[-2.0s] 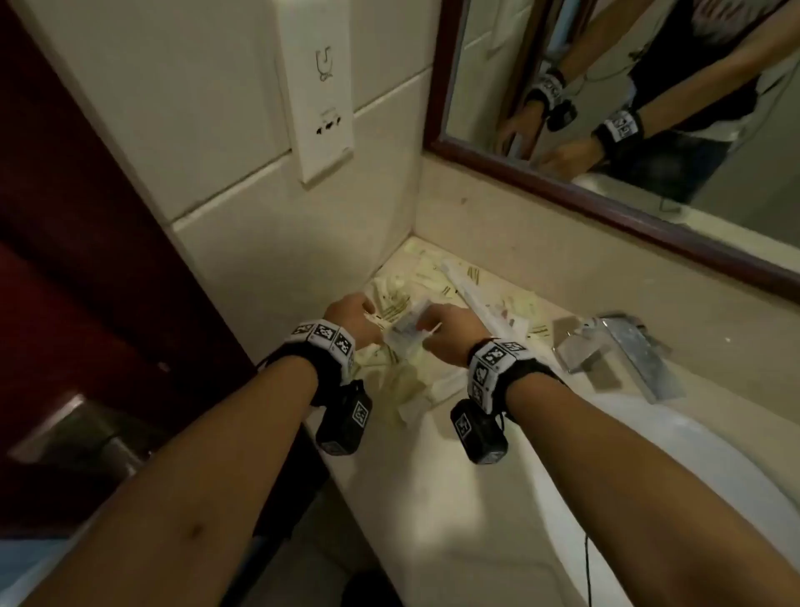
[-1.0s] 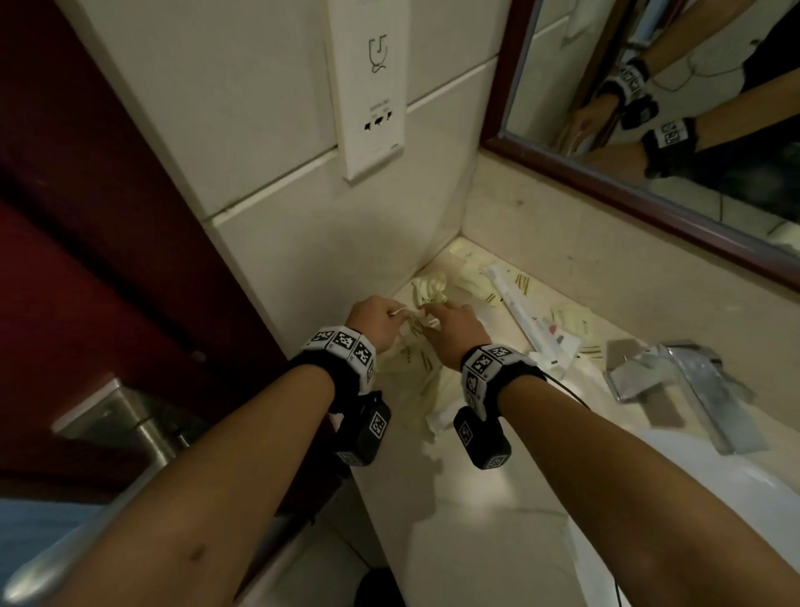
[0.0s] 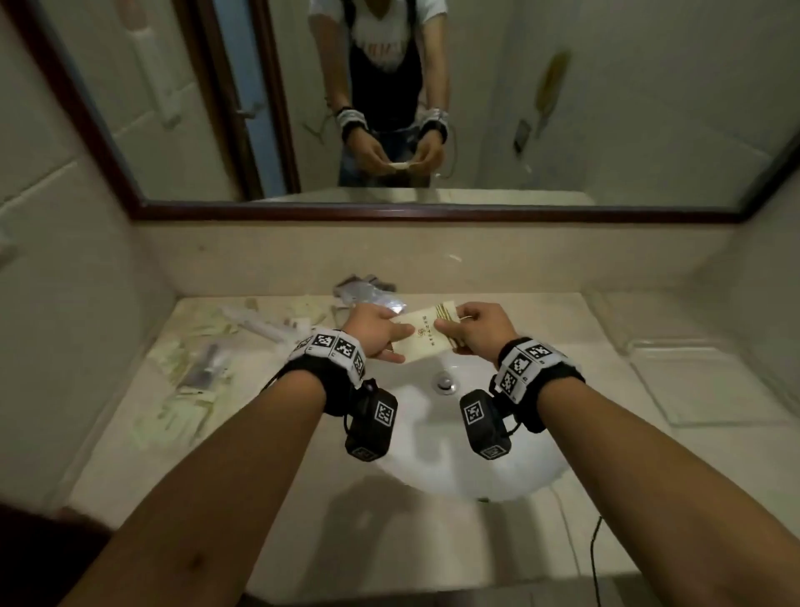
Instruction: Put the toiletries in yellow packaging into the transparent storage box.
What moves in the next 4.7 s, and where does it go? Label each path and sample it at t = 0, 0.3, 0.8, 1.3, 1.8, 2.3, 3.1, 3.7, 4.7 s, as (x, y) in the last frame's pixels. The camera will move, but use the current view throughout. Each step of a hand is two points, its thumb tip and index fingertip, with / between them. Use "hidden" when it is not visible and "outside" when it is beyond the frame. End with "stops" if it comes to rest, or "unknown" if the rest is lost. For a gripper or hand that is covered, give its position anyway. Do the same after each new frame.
yellow striped sachet: (426, 332) (604, 359) (696, 390) (671, 385) (658, 370) (663, 376) stops
left hand: (413, 330)/(408, 326) (592, 353)/(585, 353) (687, 380)/(688, 378) (661, 360)/(651, 365) (657, 364)/(645, 370) (656, 354)/(642, 349) (652, 342)/(657, 347) (369, 359)/(373, 368) (200, 428)/(175, 416)
right hand: (435, 325)/(443, 323) (639, 350)/(635, 343) (734, 392)/(729, 385) (712, 380)/(707, 378) (699, 363)/(689, 369) (699, 365)/(693, 359) (690, 320)/(677, 324) (415, 330)/(410, 337) (216, 403)/(196, 397)

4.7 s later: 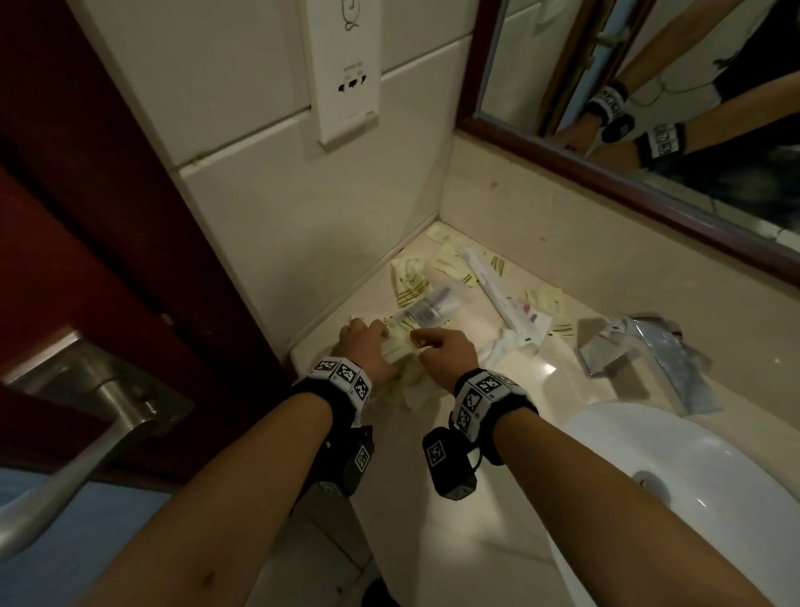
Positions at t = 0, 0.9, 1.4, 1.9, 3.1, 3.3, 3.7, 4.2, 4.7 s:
yellow striped sachet: (398, 344) outside outside outside outside outside outside outside outside
left hand: (402, 365)/(386, 337) outside outside outside outside outside outside outside (509, 342)/(501, 349)
right hand: (429, 356)/(413, 334) outside outside outside outside outside outside outside (585, 355)/(576, 367)

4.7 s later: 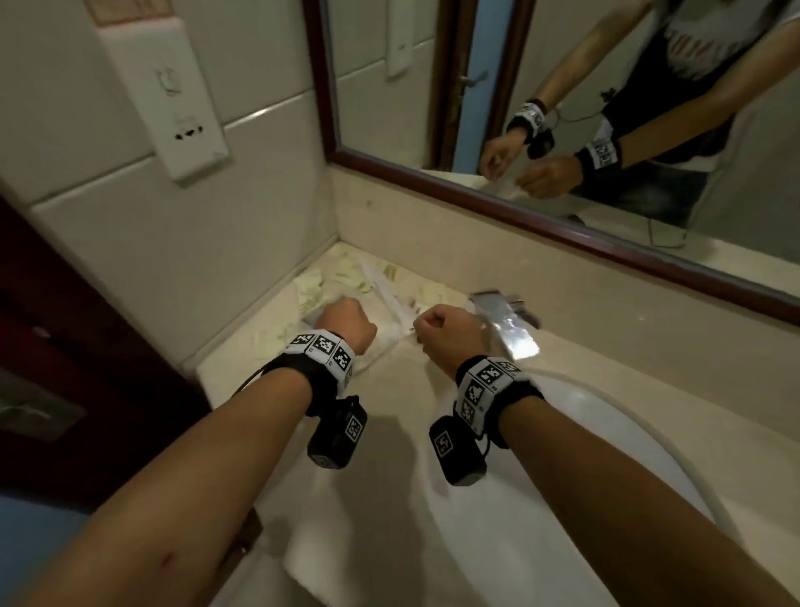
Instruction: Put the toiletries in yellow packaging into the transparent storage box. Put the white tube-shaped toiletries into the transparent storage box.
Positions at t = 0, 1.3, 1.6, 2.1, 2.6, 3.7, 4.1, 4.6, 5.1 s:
yellow striped sachet: hidden (271, 309) (334, 319) (711, 482) outside outside outside outside outside
left hand: (368, 325)/(364, 333) (275, 327)/(271, 316) (341, 336)/(330, 322) (606, 426)/(613, 427) outside outside outside outside outside
right hand: (421, 324)/(418, 335) (304, 334)/(316, 306) (355, 324)/(364, 320) (687, 451)/(680, 442) outside outside outside outside outside

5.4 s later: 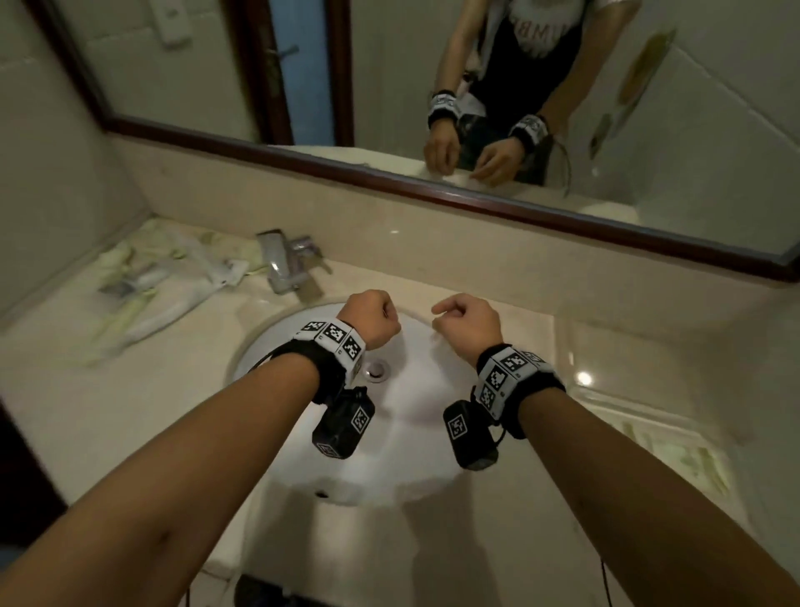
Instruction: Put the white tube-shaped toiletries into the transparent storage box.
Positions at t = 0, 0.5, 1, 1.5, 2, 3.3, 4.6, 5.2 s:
crumpled yellow sachet: (115, 260) (115, 260) (115, 260) (105, 264) (202, 239) (657, 421) (672, 459) (681, 462)
left hand: (395, 327)/(395, 324) (94, 281)/(98, 294) (72, 279)/(77, 276) (76, 269)/(66, 265) (176, 220)/(173, 230) (639, 390)/(633, 396) (649, 429)/(644, 426) (666, 433)/(651, 435)
right hand: (439, 323)/(430, 314) (157, 289)/(148, 289) (111, 270)/(110, 268) (106, 255)/(105, 259) (182, 229)/(200, 222) (687, 425)/(691, 431) (733, 463)/(727, 449) (719, 487)/(714, 489)

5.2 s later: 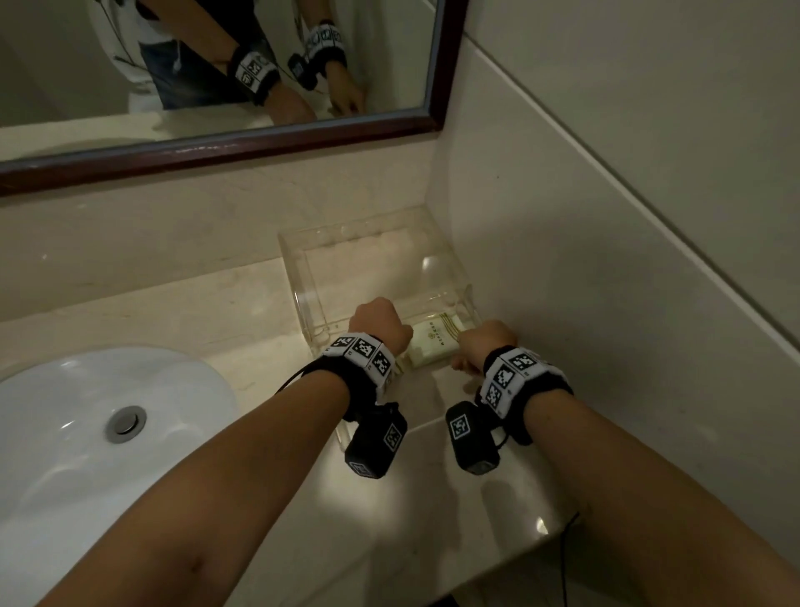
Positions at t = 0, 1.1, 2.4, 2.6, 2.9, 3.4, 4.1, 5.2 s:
yellow striped sachet: outside outside outside outside outside outside outside (334, 325)
left hand: (407, 327)/(397, 336) (410, 332)/(401, 332) outside outside outside outside outside (292, 344)/(285, 366)
right hand: (460, 348)/(462, 349) (442, 327)/(443, 340) outside outside outside outside outside (354, 319)/(361, 321)

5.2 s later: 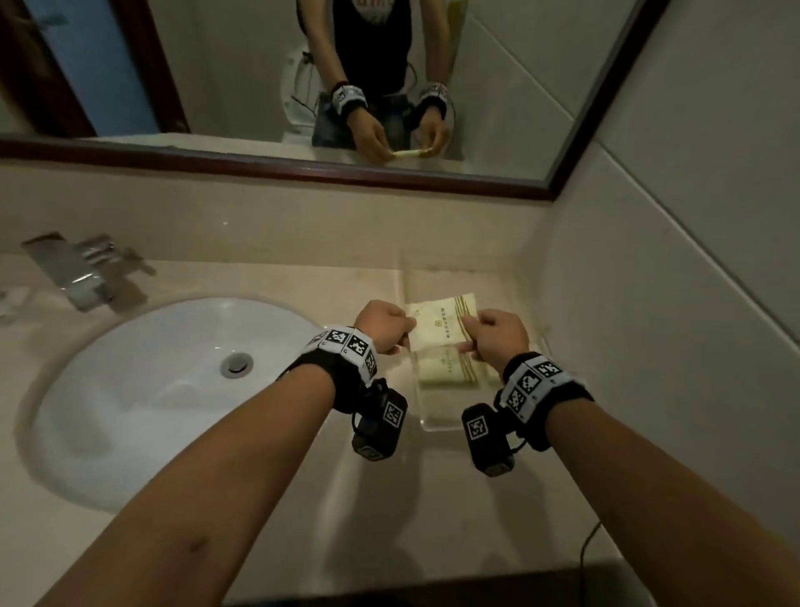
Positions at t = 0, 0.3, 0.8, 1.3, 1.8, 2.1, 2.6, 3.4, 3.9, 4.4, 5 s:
yellow striped sachet: (441, 322) (454, 353) (451, 344) (445, 361) (446, 361) (450, 360) (450, 362) hidden hidden hidden hidden
left hand: (412, 323)/(408, 336) (431, 344)/(417, 347) (424, 333)/(422, 352) (425, 356)/(413, 359) (421, 355)/(415, 353) (442, 376)/(440, 348) (439, 374)/(438, 338) (241, 283)/(239, 287) outside outside outside
right hand: (462, 319)/(463, 324) (485, 348)/(485, 353) (481, 344)/(478, 352) (469, 357)/(474, 360) (466, 356)/(478, 350) (467, 374)/(460, 349) (466, 380)/(459, 348) (274, 281)/(274, 277) outside outside outside

